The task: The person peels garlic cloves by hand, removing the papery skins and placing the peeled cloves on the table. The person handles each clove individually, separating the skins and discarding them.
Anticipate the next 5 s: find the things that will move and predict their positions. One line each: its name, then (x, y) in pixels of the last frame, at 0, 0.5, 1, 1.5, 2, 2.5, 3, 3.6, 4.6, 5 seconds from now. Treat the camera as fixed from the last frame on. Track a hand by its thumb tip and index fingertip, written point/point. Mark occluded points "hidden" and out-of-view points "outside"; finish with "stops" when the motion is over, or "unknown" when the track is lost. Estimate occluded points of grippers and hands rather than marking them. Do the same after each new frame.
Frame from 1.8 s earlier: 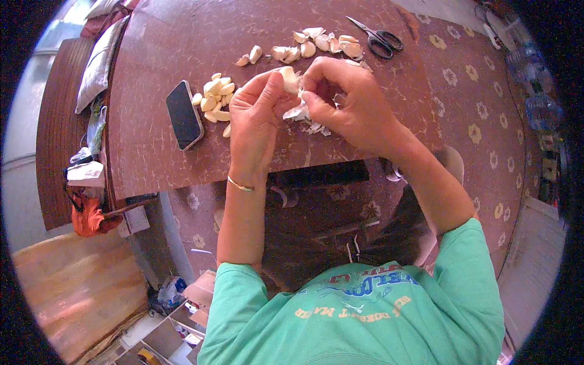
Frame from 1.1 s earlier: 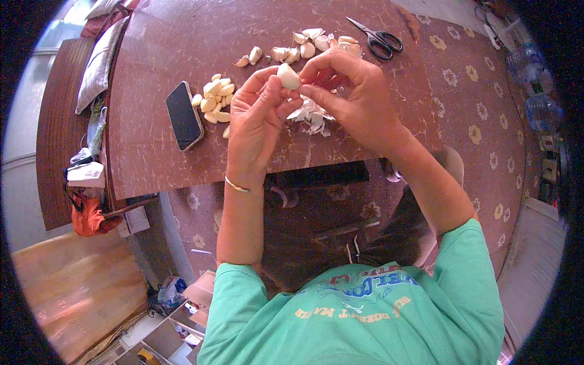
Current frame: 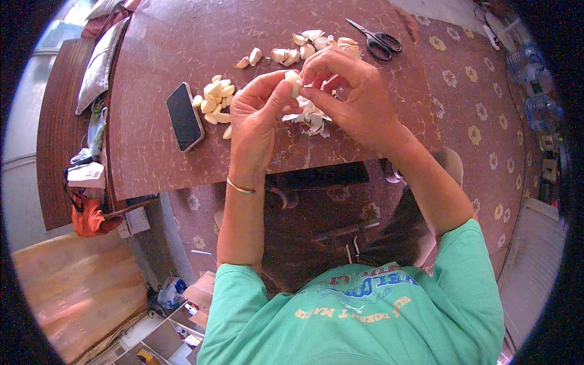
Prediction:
pale garlic clove: (293, 82) (281, 79) (286, 81) (291, 82) (292, 86) (292, 85) (292, 83) (294, 84) (286, 80) (287, 80)
left hand: (284, 83)/(291, 73) (265, 78)/(276, 70) (263, 80)/(280, 72) (274, 79)/(289, 73) (275, 80)/(288, 73) (276, 84)/(283, 73) (278, 83)/(282, 71) (281, 82)/(285, 67) (272, 82)/(278, 71) (274, 82)/(279, 70)

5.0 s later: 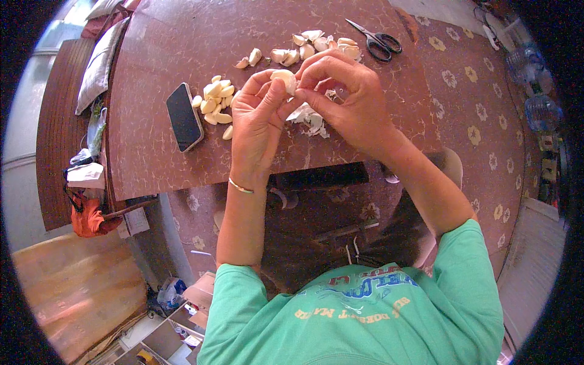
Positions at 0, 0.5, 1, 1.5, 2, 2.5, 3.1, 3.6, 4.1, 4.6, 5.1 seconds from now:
left hand: (273, 83)/(279, 71) (274, 83)/(279, 72) (275, 83)/(276, 71) (275, 84)/(276, 72) (282, 84)/(276, 69) (301, 89)/(286, 72) (290, 85)/(281, 71) (274, 80)/(282, 69) (277, 82)/(285, 75) (284, 83)/(291, 71) (285, 81)/(294, 73)
right hand: (300, 90)/(303, 83) (300, 90)/(301, 82) (296, 89)/(300, 84) (297, 90)/(299, 80) (300, 87)/(304, 81) (308, 86)/(314, 81) (308, 82)/(311, 78) (314, 80)/(318, 77) (301, 95)/(303, 79) (300, 90)/(305, 81) (303, 89)/(305, 79)

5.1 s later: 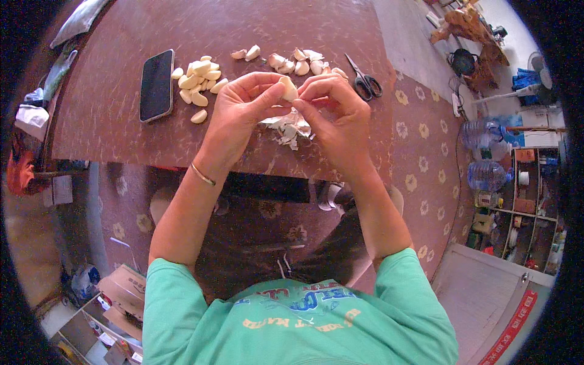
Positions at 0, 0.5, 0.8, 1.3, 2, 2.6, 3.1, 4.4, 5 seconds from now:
left hand: (281, 85)/(287, 82) (280, 86)/(287, 84) (280, 87)/(287, 84) (291, 95)/(286, 82) (287, 93)/(282, 81) (284, 90)/(286, 86) (296, 95)/(286, 88) (288, 97)/(290, 86) (288, 98)/(289, 86)
right hand: (294, 99)/(299, 91) (294, 103)/(301, 92) (295, 104)/(302, 92) (304, 97)/(308, 97) (310, 91)/(313, 96) (307, 90)/(307, 92) (310, 88)/(307, 94) (308, 89)/(307, 92) (311, 98)/(310, 94)

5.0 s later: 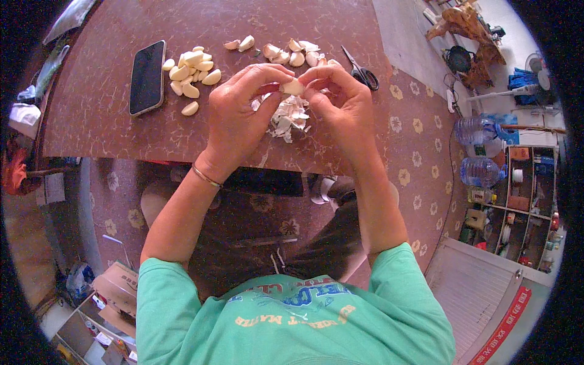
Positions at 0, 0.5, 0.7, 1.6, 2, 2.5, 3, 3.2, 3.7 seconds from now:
right hand: (308, 90)/(306, 85) (303, 89)/(305, 86) (301, 92)/(303, 91) (296, 90)/(304, 86) (299, 87)/(302, 83) (312, 81)/(315, 83) (302, 86)/(303, 79) (301, 87)/(304, 79) (295, 94)/(300, 82)

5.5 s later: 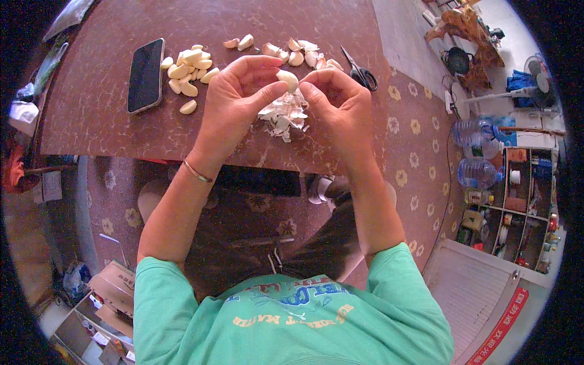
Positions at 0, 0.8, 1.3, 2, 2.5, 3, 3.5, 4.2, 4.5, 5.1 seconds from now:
left hand: (286, 84)/(281, 63) (279, 78)/(281, 69) (278, 79)/(286, 73) (278, 79)/(287, 74) (288, 84)/(283, 68) (282, 80)/(278, 61) (271, 72)/(283, 63) (280, 80)/(288, 69) (277, 82)/(283, 69) (278, 81)/(281, 69)
right hand: (303, 84)/(304, 87) (297, 87)/(300, 75) (294, 94)/(297, 81) (294, 93)/(301, 83) (301, 87)/(303, 89) (306, 85)/(306, 92) (300, 86)/(306, 80) (289, 90)/(296, 81) stops

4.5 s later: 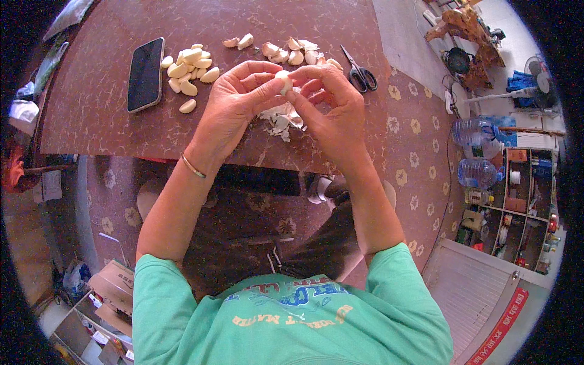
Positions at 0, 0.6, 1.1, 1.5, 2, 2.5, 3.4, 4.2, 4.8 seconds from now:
left hand: (277, 80)/(282, 68) (277, 80)/(280, 68) (285, 85)/(278, 64) (292, 92)/(280, 62) (288, 86)/(277, 59) (289, 84)/(280, 59) (276, 77)/(284, 66) (274, 76)/(281, 70) (278, 78)/(281, 68)
right hand: (291, 91)/(293, 78) (290, 91)/(295, 82) (295, 88)/(297, 88) (298, 84)/(297, 89) (297, 82)/(297, 86) (300, 83)/(304, 85) (289, 87)/(297, 78) (286, 92)/(295, 78) (290, 88)/(301, 85)

